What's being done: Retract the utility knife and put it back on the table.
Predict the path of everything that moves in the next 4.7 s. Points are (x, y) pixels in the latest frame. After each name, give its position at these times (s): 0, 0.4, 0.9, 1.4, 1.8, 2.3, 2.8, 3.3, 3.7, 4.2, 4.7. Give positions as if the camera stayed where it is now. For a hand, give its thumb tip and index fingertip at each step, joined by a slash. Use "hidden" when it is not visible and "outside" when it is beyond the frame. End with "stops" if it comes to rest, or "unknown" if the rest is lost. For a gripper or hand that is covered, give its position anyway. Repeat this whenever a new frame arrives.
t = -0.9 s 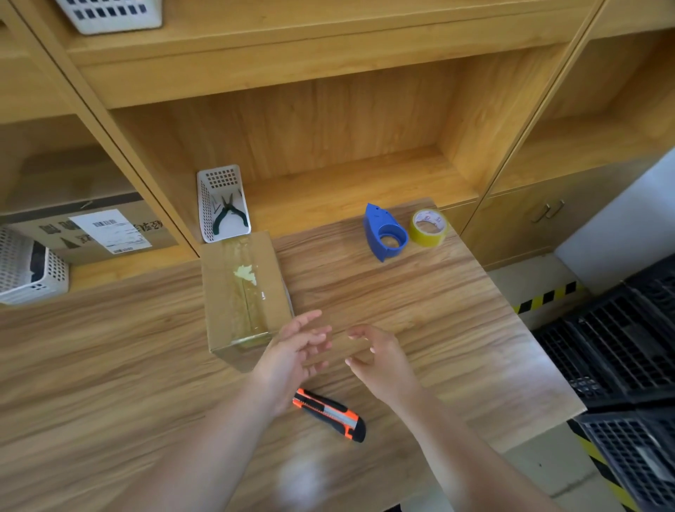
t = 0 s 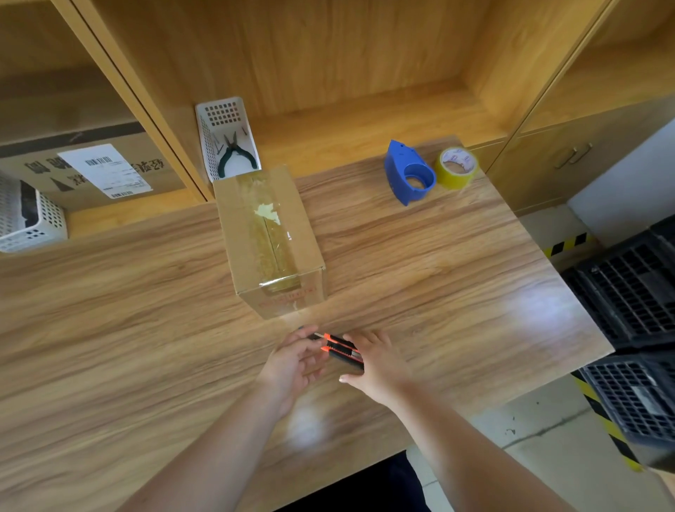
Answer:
orange and black utility knife: (344, 352) (337, 343) (351, 332) (377, 332) (384, 317) (393, 279) (385, 228) (382, 194) (373, 188) (366, 195) (371, 189)
left hand: (319, 347)/(321, 330) (324, 357)/(327, 341) (341, 328)/(350, 329) (365, 310)/(372, 309) (373, 286)/(382, 284) (378, 241)/(389, 257) (368, 197)/(372, 199) (372, 178)/(368, 171) (373, 185)/(371, 178) (377, 189)/(364, 188) (381, 189)/(363, 171)
right hand: (340, 375)/(344, 337) (350, 359)/(350, 338) (351, 355)/(357, 336) (367, 310)/(364, 345) (380, 302)/(373, 323) (392, 280)/(380, 275) (411, 255)/(398, 239) (406, 216)/(400, 203) (391, 203)/(385, 193) (383, 208)/(379, 198) (387, 189)/(394, 180)

